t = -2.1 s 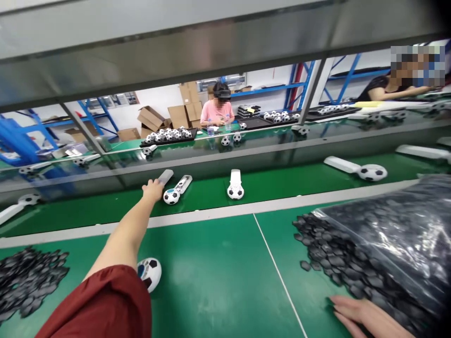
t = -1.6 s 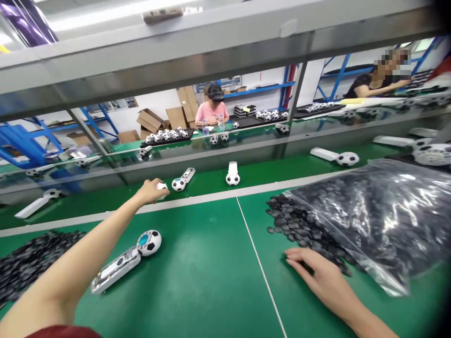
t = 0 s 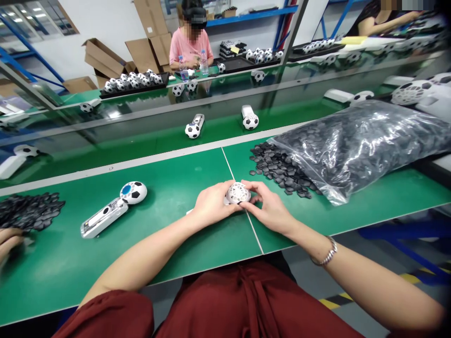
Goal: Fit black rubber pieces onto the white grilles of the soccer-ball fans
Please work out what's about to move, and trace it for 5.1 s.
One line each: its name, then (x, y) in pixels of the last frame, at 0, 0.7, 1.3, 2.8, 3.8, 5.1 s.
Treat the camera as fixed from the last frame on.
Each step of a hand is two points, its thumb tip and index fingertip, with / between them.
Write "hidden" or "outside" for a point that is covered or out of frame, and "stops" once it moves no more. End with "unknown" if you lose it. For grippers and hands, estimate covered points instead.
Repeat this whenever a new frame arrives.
black rubber piece: (240, 204) (228, 201) hidden hidden hidden hidden
black rubber piece: hidden (252, 180) (252, 194) (240, 199) (237, 202) hidden
black rubber piece: hidden hidden hidden hidden (260, 171) (241, 201)
left hand: (243, 206)/(237, 183) (218, 195)/(237, 179) (230, 204)/(239, 180) (243, 204)/(238, 180) (239, 209)/(243, 183) (242, 206)/(246, 190)
right hand: (243, 205)/(243, 188) (253, 181)/(253, 180) (253, 196)/(245, 194) (242, 198)/(247, 196) (259, 174)/(258, 173) (241, 199)/(241, 192)

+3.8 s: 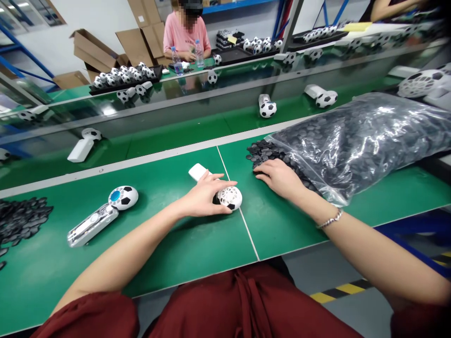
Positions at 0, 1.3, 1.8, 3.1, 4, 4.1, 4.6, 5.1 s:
white soccer-ball handheld fan: (228, 196) (223, 200) (225, 198) (210, 200) (215, 128) stops
white soccer-ball handheld fan: (113, 206) (113, 206) (113, 206) (113, 206) (113, 206) (113, 206) (187, 198) (213, 191)
black rubber piece: (256, 172) (235, 205) (233, 206) hidden hidden hidden hidden hidden
black rubber piece: hidden hidden (248, 172) (223, 200) hidden hidden hidden hidden
black rubber piece: hidden hidden hidden hidden hidden hidden (246, 189) (237, 195)
left hand: (233, 214)/(238, 186) (237, 211)/(240, 194) (232, 212)/(238, 193) (227, 206)/(222, 189) (173, 161)/(159, 134) (144, 188)/(130, 158) (187, 208)/(187, 188) (240, 199)/(237, 204)
right hand: (255, 175)/(254, 174) (236, 203)/(235, 196) (248, 176)/(249, 175) (226, 199)/(224, 202) (259, 164)/(256, 163) (257, 165)/(256, 164) (245, 186)/(250, 188) (243, 197)/(235, 192)

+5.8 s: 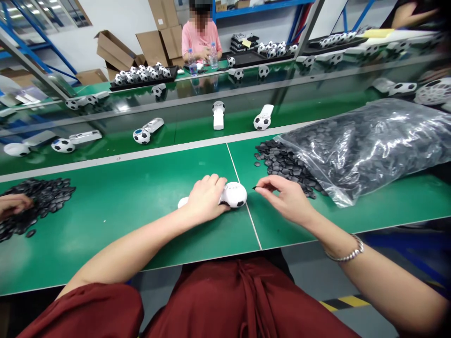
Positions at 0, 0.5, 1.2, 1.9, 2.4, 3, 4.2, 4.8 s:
white soccer-ball handheld fan: (232, 195) (231, 191) (233, 188) (228, 185) (230, 186) (231, 185) (223, 186) (223, 189)
black rubber piece: (254, 189) (237, 200) (238, 199) (227, 195) hidden hidden hidden hidden
black rubber piece: hidden hidden hidden (249, 187) (244, 195) (241, 193) hidden hidden
black rubber piece: hidden hidden hidden hidden hidden hidden (249, 161) (235, 199)
left hand: (227, 207)/(227, 184) (239, 206)/(234, 178) (240, 202)/(236, 180) (217, 189)/(237, 175) (237, 205)/(235, 174) (242, 198)/(236, 178) (227, 206)/(235, 183) (238, 207)/(236, 188)
right hand: (259, 189)/(259, 190) (241, 199)/(242, 201) (246, 182)/(245, 179) (251, 186)/(249, 188) (247, 194)/(243, 193) (242, 193)/(245, 193) (252, 163)/(248, 163) (238, 198)/(235, 201)

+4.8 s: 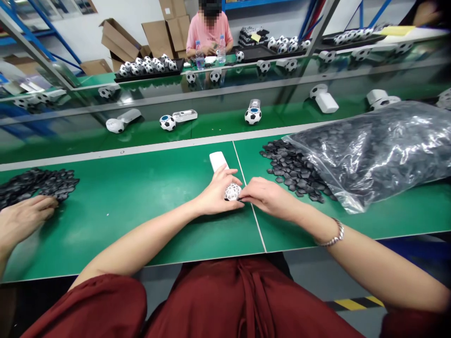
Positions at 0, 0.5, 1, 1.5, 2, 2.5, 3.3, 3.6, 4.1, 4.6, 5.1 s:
white soccer-ball handheld fan: (231, 190) (231, 190) (230, 189) (233, 188) (221, 188) (216, 183) (207, 171) (144, 107) (162, 106) stops
white soccer-ball handheld fan: (120, 123) (120, 123) (120, 123) (120, 123) (120, 123) (120, 123) (120, 123) (120, 123) (201, 86) (213, 146) (238, 185)
black rubber piece: hidden hidden hidden hidden (265, 170) (224, 191) (215, 183) hidden hidden hidden hidden
black rubber piece: hidden hidden hidden hidden hidden hidden hidden hidden hidden (293, 175) (274, 183)
left hand: (243, 207)/(242, 188) (243, 207)/(241, 187) (240, 202)/(243, 189) (234, 205)/(244, 190) (221, 204)/(232, 183) (223, 200)/(226, 179) (211, 184)/(215, 171) (157, 130)/(152, 124) (201, 121)/(200, 107) (209, 175)/(209, 161) (229, 201)/(236, 180)
right hand: (244, 198)/(240, 201) (245, 199)/(241, 203) (239, 196)/(244, 194) (262, 174)/(261, 172) (269, 171)/(263, 173) (227, 189)/(225, 191) (234, 183)/(236, 177) (295, 176)/(296, 167) (292, 175)/(287, 176) (296, 176)/(291, 178) (278, 184)/(275, 184)

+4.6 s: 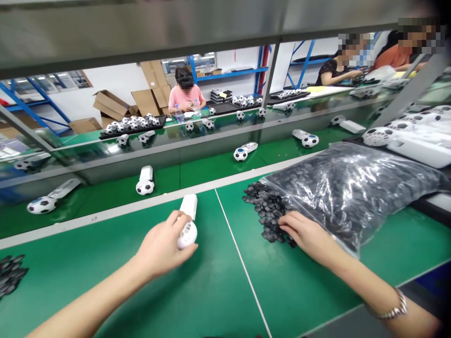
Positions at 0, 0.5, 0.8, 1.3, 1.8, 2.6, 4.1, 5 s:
white soccer-ball handheld fan: (187, 229) (223, 261) (238, 255) (240, 256) (241, 259) (236, 253) (234, 254) (229, 259)
black rubber piece: (280, 223) (263, 238) (251, 261) (241, 260) (242, 258) hidden hidden hidden
black rubber piece: hidden hidden hidden hidden (270, 235) (251, 263) (245, 256) hidden
left hand: (193, 241)/(193, 221) (220, 271)/(223, 239) (247, 272)/(237, 228) (243, 265)/(241, 231) (237, 262)/(240, 231) (251, 269)/(248, 267) (244, 260)/(236, 236) (231, 274)/(242, 244)
right hand: (283, 225)/(279, 227) (267, 240)/(264, 239) (257, 259)/(252, 261) (244, 260)/(244, 238) (272, 238)/(270, 235) (256, 266)/(244, 259) (243, 258)/(249, 254) (257, 242)/(253, 242)

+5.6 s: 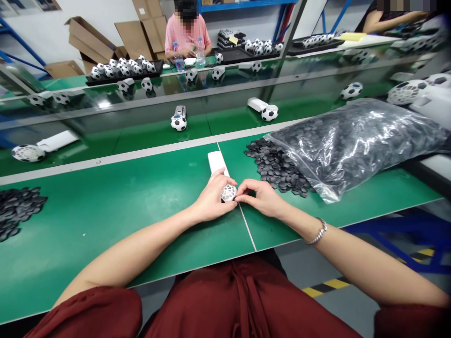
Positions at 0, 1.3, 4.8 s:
white soccer-ball handheld fan: (227, 190) (219, 189) (155, 130)
black rubber piece: (235, 198) (222, 201) hidden
left hand: (235, 203)/(237, 188) (223, 207)/(226, 183) (126, 139)/(111, 134)
right hand: (236, 197)/(239, 198) (260, 176)/(258, 177) unknown

